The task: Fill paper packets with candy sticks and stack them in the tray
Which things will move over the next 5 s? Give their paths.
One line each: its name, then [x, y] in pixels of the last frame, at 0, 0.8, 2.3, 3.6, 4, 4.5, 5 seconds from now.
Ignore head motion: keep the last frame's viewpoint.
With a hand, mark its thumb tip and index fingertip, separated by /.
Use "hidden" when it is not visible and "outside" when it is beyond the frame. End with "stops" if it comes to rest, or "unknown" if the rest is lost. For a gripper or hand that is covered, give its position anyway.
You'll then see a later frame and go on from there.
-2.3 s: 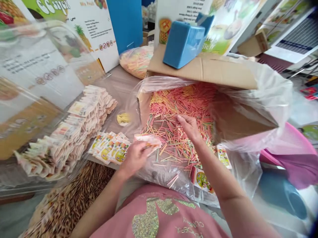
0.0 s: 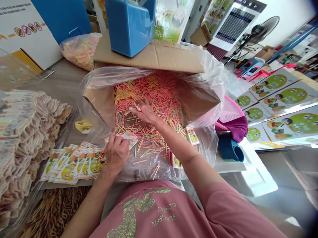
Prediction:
fruit-printed paper packet: hidden hidden hidden [124, 139] [125, 140] [127, 140] [134, 133]
small bunch of candy sticks: [138, 108] [150, 105] hidden hidden hidden hidden hidden
small bunch of candy sticks: hidden hidden hidden [148, 100] [138, 108] [136, 117] [150, 119]
left hand: [126, 145]/[128, 147] [137, 138]/[131, 141] [127, 150]/[128, 146] [127, 144]/[128, 148] [126, 145]/[129, 147] [123, 146]/[125, 149] [141, 135]/[134, 137]
right hand: [128, 112]/[131, 114] [146, 99]/[135, 106] [136, 99]/[138, 98] [138, 98]/[135, 104] [129, 105]/[131, 113] [126, 117]/[126, 118] [148, 109]/[128, 116]

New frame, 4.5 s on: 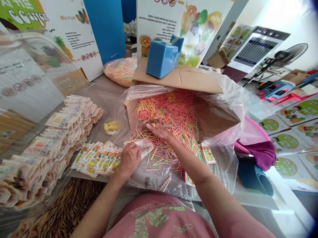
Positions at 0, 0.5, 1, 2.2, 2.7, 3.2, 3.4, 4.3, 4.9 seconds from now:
fruit-printed paper packet: [143, 145] [152, 139] [162, 137] [114, 158] [114, 165] stops
fruit-printed paper packet: hidden hidden hidden hidden hidden hidden hidden [144, 145] [147, 139]
small bunch of candy sticks: [154, 125] [169, 128] [177, 133] hidden hidden hidden hidden hidden hidden
small bunch of candy sticks: hidden hidden hidden hidden hidden hidden hidden [161, 115] [162, 122]
left hand: [139, 150]/[140, 154] [158, 142]/[152, 143] [165, 140]/[160, 139] [122, 162]/[124, 159] [144, 155]/[146, 151] [143, 150]/[145, 150] [142, 149]/[145, 150] [140, 151]/[143, 154] [146, 142]/[146, 145]
right hand: [145, 124]/[144, 124] [170, 119]/[150, 123] [175, 126]/[159, 128] [155, 131]/[149, 130] [154, 124]/[149, 116] [154, 116]/[149, 114] [156, 111]/[153, 110] [152, 113]/[149, 122] [163, 111]/[150, 122]

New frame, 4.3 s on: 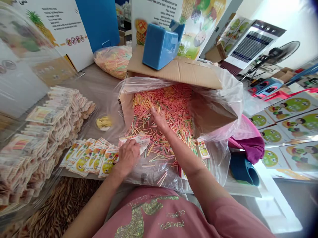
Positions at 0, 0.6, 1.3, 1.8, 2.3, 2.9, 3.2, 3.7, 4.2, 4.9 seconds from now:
fruit-printed paper packet: [141, 141] [144, 136] [152, 135] [119, 159] [115, 162] [115, 162] [115, 162] [115, 162] [115, 162] hidden
fruit-printed paper packet: hidden hidden hidden hidden hidden hidden hidden [140, 140] [141, 140] [124, 154]
small bunch of candy sticks: [158, 110] [159, 118] [152, 131] hidden hidden hidden hidden hidden hidden hidden
small bunch of candy sticks: hidden hidden hidden hidden hidden [161, 112] [151, 122] [159, 121] [158, 132] hidden
left hand: [137, 148]/[139, 151] [142, 138]/[142, 141] [155, 143]/[154, 140] [112, 162]/[117, 149] [139, 148]/[141, 146] [141, 147]/[144, 146] [142, 145]/[145, 144] [141, 143]/[145, 145] [148, 142]/[145, 140] [127, 161]/[127, 161]
right hand: [148, 109]/[146, 117] [161, 107]/[147, 118] [149, 130]/[139, 125] [144, 113]/[142, 116] [150, 112]/[148, 111] [153, 108]/[149, 115] [143, 119]/[143, 125] [160, 108]/[147, 115] [164, 123]/[146, 132] [145, 127]/[139, 125]

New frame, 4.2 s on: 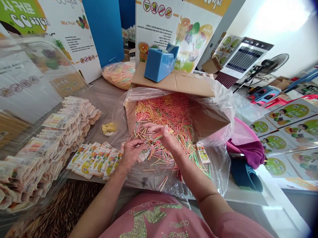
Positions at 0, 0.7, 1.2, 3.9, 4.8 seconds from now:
fruit-printed paper packet: [143, 143] [127, 158] [120, 159] [117, 163] [117, 163]
left hand: [149, 145]/[146, 143] [129, 164]/[129, 164] [120, 161]/[118, 154] [144, 156]/[146, 153] [145, 147]/[145, 151]
right hand: [163, 126]/[147, 135] [146, 132]/[141, 130] [161, 122]/[157, 120] [150, 123]/[149, 126] [152, 117]/[155, 122]

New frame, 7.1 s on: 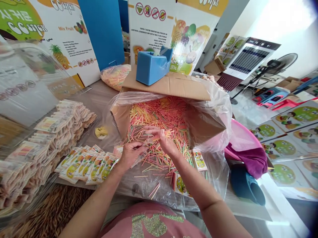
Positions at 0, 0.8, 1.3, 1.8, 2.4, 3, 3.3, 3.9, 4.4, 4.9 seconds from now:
bunch of fruit-printed paper packets: [87, 165] [87, 165] [87, 165] [87, 165] [87, 165] [87, 165] [87, 165] [98, 170] [95, 171] [87, 175]
fruit-printed paper packet: [140, 146] [143, 142] [153, 138] [154, 132] [151, 139] [136, 163] [113, 162] hidden hidden hidden
left hand: [149, 147]/[146, 148] [151, 145]/[150, 144] [162, 140]/[160, 141] [160, 136]/[156, 140] [153, 142]/[153, 139] [140, 166]/[141, 163] [108, 167]/[111, 160] [99, 167]/[93, 157] [91, 158]/[88, 159] [93, 173]/[86, 167]
right hand: [162, 128]/[145, 136] [147, 131]/[142, 137] [165, 118]/[152, 125] [160, 121]/[149, 120] [160, 122]/[163, 115] [139, 160]/[139, 165] [123, 171]/[121, 160] [117, 178]/[114, 170] [111, 178]/[109, 171] [102, 179]/[99, 171]

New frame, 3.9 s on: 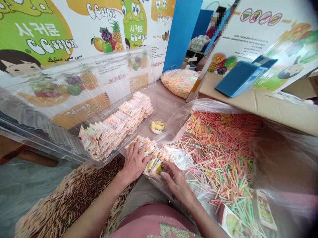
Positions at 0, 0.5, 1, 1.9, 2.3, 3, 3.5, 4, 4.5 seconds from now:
bunch of fruit-printed paper packets: [149, 157] [147, 156] [141, 156] [149, 151] [147, 154] [149, 155] [143, 153] [144, 150] [149, 148]
left hand: [149, 155]/[145, 144] [148, 145]/[143, 144] [147, 158]/[140, 150] [149, 163]/[137, 138] [148, 163]/[136, 137] [146, 169]/[135, 135] [146, 161]/[139, 136] [143, 163]/[135, 132] [149, 156]/[147, 133]
right hand: [163, 173]/[161, 164] [159, 171]/[157, 163] [150, 166]/[149, 158] [151, 167]/[156, 148] [149, 166]/[153, 149] [149, 167]/[156, 141] [142, 161]/[144, 145] [144, 164]/[148, 141] [144, 156]/[142, 149]

